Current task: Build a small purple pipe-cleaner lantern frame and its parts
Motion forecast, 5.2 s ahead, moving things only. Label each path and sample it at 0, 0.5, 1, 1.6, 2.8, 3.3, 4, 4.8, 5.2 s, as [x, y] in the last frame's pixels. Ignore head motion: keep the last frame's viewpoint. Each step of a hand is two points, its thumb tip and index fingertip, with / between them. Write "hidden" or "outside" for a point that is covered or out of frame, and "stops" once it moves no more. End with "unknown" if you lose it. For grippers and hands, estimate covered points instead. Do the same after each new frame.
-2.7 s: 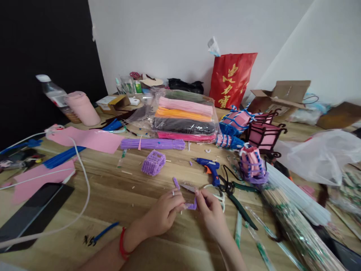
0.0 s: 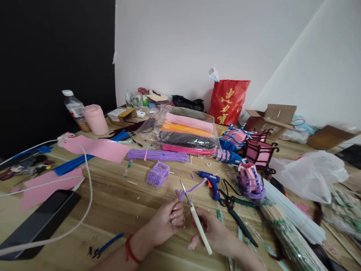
white-handled scissors: [195, 215] [198, 211] [195, 205] [196, 207] [207, 203] [199, 193] [204, 200] stops
purple pipe-cleaner-wrapped stick: [181, 196] [180, 194] [184, 201] [190, 226] [170, 193] stops
short purple pipe cleaner piece: [197, 186] [200, 196] [200, 196] [200, 196] [200, 196] [197, 201] [204, 178] [190, 201] [192, 203]
short wooden stick: hidden hidden hidden hidden hidden [177, 193] [177, 190] [187, 200] [186, 199]
left hand: [180, 192]/[175, 210] [178, 189]/[175, 208] [181, 195]/[176, 213] [189, 220]/[185, 231] [192, 219]/[193, 215] [178, 192]/[180, 193] [179, 189]/[182, 194] [189, 203]/[192, 212] [187, 200]/[192, 207]
right hand: [185, 248]/[193, 229] [190, 219]/[196, 228] [195, 207]/[191, 198] [189, 235]/[192, 243] [209, 209]/[214, 203] [203, 208]/[196, 198] [205, 179]/[203, 179] [189, 208]/[184, 215] [189, 210]/[182, 213]

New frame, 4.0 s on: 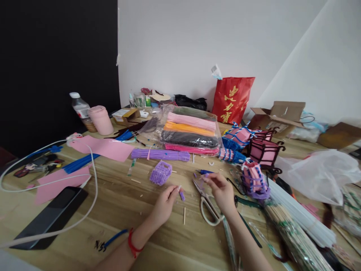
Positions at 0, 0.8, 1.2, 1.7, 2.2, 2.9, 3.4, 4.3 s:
short purple pipe cleaner piece: [204, 177] [190, 200] [192, 201] [192, 206] [189, 204] [196, 211] [195, 207] [202, 209]
short wooden stick: [179, 188] [188, 199] [188, 198] [190, 202] [187, 202] [195, 210] [190, 201] [193, 204]
left hand: [180, 188]/[183, 193] [191, 201]/[193, 210] [188, 198]/[194, 205] [190, 202]/[193, 209] [188, 201]/[188, 209] [195, 212]/[192, 229] [187, 204]/[186, 216] [192, 206]/[193, 217]
right hand: [207, 178]/[205, 178] [190, 207]/[185, 213] [190, 208]/[184, 211] [190, 211]/[183, 217] [189, 211]/[184, 216] [196, 204]/[197, 219] [193, 212]/[193, 225] [198, 201]/[197, 218]

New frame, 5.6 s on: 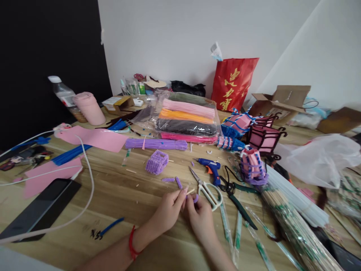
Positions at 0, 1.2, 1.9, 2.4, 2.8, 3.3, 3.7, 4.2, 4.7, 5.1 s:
short purple pipe cleaner piece: [195, 199] [191, 203] [189, 200] [189, 203] [187, 201] [187, 203] [188, 202] [191, 201] [192, 204] [192, 197]
short wooden stick: [190, 192] [189, 196] [189, 196] [188, 197] [188, 191] [187, 194] [188, 192] [188, 196] [188, 200] [186, 193]
left hand: [186, 191]/[182, 207] [191, 195]/[186, 205] [190, 191]/[184, 205] [186, 194]/[185, 204] [188, 191]/[184, 203] [183, 194]/[183, 203] [188, 192]/[185, 206] [189, 196]/[187, 201] [188, 196]/[190, 197] [185, 189]/[183, 196]
right hand: [188, 196]/[187, 208] [193, 195]/[192, 208] [191, 198]/[189, 208] [193, 195]/[189, 210] [190, 201]/[188, 212] [192, 194]/[186, 212] [191, 194]/[187, 208] [193, 191]/[191, 213] [190, 194]/[190, 211] [188, 196]/[184, 206]

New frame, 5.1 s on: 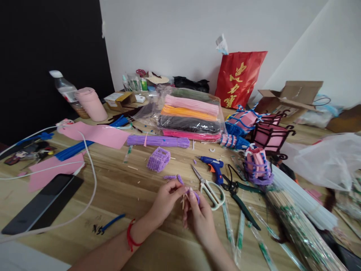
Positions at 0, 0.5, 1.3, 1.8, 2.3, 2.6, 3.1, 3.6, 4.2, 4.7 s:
short purple pipe cleaner piece: [194, 196] [194, 195] [193, 196] [194, 195] [187, 195] [183, 193] [193, 205] [183, 193] [191, 201] [188, 197]
short wooden stick: [188, 192] [188, 194] [189, 191] [189, 197] [191, 199] [184, 196] [192, 203] [184, 195] [191, 197] [191, 199]
left hand: [187, 187]/[185, 194] [186, 196]/[186, 195] [189, 188]/[186, 201] [185, 194]/[186, 203] [184, 190]/[183, 203] [178, 183]/[179, 195] [188, 203]/[187, 214] [183, 182]/[179, 195] [186, 198]/[185, 210] [188, 189]/[184, 203]
right hand: [190, 194]/[186, 205] [192, 193]/[191, 205] [193, 199]/[189, 205] [191, 192]/[191, 207] [192, 193]/[192, 206] [184, 203]/[181, 213] [200, 197]/[205, 213] [187, 201]/[181, 211] [196, 196]/[196, 211] [196, 193]/[194, 208]

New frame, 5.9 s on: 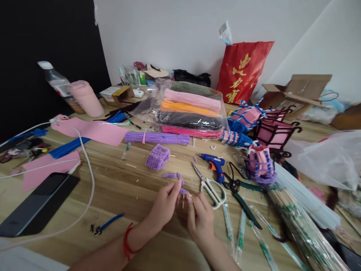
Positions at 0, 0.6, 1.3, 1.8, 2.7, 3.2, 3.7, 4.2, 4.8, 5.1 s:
short purple pipe cleaner piece: [184, 192] [189, 194] [189, 194] [188, 192] [190, 200] [192, 217] [191, 199] [188, 203] [184, 237] [170, 177]
short wooden stick: [187, 194] [189, 194] [189, 193] [189, 190] [191, 196] [192, 215] [191, 198] [189, 200] [178, 187] [172, 180]
left hand: [184, 182]/[178, 199] [185, 195]/[184, 205] [188, 188]/[187, 201] [187, 190]/[184, 198] [187, 195]/[184, 203] [194, 210]/[185, 222] [195, 199]/[186, 195] [192, 199]/[189, 199] [188, 235]/[190, 229] [169, 172]/[170, 176]
right hand: [190, 202]/[185, 210] [190, 200]/[186, 209] [190, 199]/[187, 207] [189, 196]/[188, 207] [192, 202]/[191, 205] [190, 218]/[194, 229] [193, 205]/[191, 214] [184, 206]/[184, 214] [181, 244]/[181, 240] [186, 180]/[187, 189]

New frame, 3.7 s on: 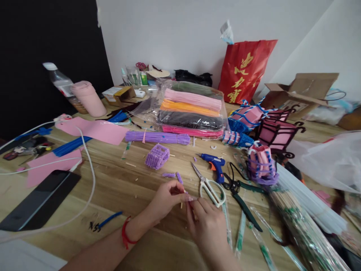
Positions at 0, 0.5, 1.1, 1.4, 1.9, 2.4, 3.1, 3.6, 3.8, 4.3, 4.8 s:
short purple pipe cleaner piece: [189, 199] [185, 202] [180, 236] [167, 176] [180, 181] [184, 176] [183, 177] [181, 176] [178, 172] [181, 176] [183, 175]
short wooden stick: [189, 198] [186, 200] [175, 186] [169, 179] [182, 177] [186, 177] [185, 177] [183, 175] [181, 172] [183, 178] [185, 177]
bundle of purple pipe cleaners: [157, 138] [157, 138] [157, 138] [157, 138] [157, 138] [153, 138] [150, 134] [133, 114] [118, 125] stops
long purple pipe cleaner: hidden hidden hidden hidden hidden hidden hidden [156, 107] [169, 78] [202, 67] [173, 124]
left hand: [193, 198]/[184, 195] [190, 198]/[187, 199] [182, 234]/[185, 229] [166, 171]/[168, 175] [185, 174]/[183, 176] [186, 177]/[185, 177] [186, 177]/[185, 177] [183, 174]/[183, 176] [182, 170]/[181, 171] [184, 178]/[184, 178] [184, 178]/[185, 177]
right hand: [190, 205]/[188, 213] [182, 206]/[182, 213] [176, 244]/[176, 240] [183, 180]/[184, 188] [161, 138]/[162, 134] [165, 142]/[165, 137] [164, 134]/[164, 130] [168, 107]/[165, 100] [165, 102]/[166, 93] [191, 68]/[182, 66] [185, 120]/[184, 123]

